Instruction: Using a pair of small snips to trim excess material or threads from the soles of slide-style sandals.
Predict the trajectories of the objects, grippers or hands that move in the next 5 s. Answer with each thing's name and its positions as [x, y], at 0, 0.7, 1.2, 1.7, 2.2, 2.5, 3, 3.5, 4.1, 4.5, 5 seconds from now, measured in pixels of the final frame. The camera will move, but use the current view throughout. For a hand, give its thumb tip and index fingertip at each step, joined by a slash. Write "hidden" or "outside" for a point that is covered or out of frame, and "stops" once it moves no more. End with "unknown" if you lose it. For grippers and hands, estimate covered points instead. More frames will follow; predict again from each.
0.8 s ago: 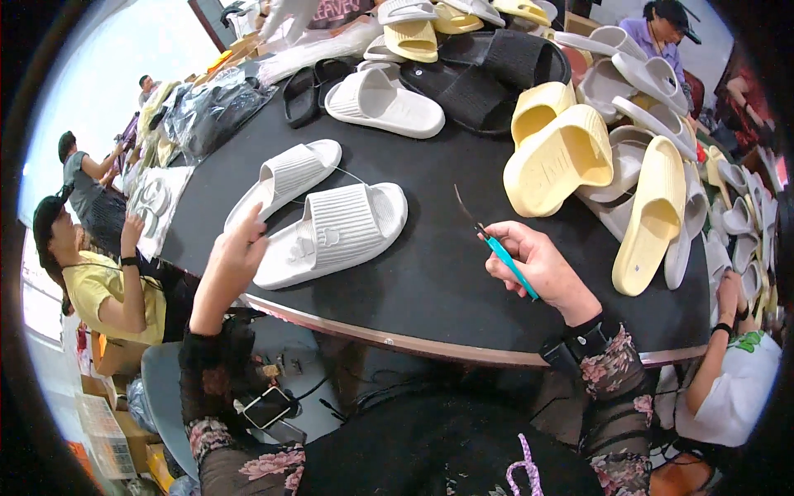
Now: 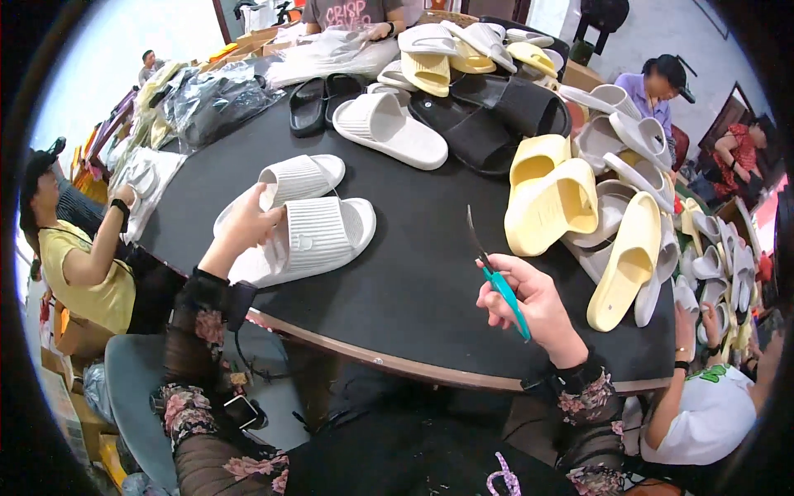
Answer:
pair of light grey slide sandals: [298, 221] [342, 203] [352, 207] [367, 212] [373, 216] [383, 226] [393, 228] [495, 148] [602, 143] [594, 143] [594, 143]
teal-handled snips: [498, 280] [473, 285] [459, 294] [466, 293] [478, 278] [487, 273] [498, 271] [545, 288] [507, 309] [506, 328] [506, 314]
left hand: [269, 205]/[267, 189] [314, 237]/[304, 203] [328, 258]/[306, 219] [354, 268]/[329, 220] [371, 287]/[364, 240] [387, 295]/[387, 253] [384, 297]/[390, 252] [485, 181]/[484, 123] [625, 157]/[616, 116] [624, 216]/[649, 158] [402, 249]/[408, 227]
right hand: [488, 296]/[484, 261] [464, 307]/[468, 257] [457, 312]/[462, 269] [464, 309]/[470, 268] [473, 298]/[482, 252] [480, 291]/[492, 247] [489, 286]/[499, 248] [539, 283]/[529, 262] [495, 316]/[484, 292] [491, 337]/[481, 315] [495, 329]/[488, 306]

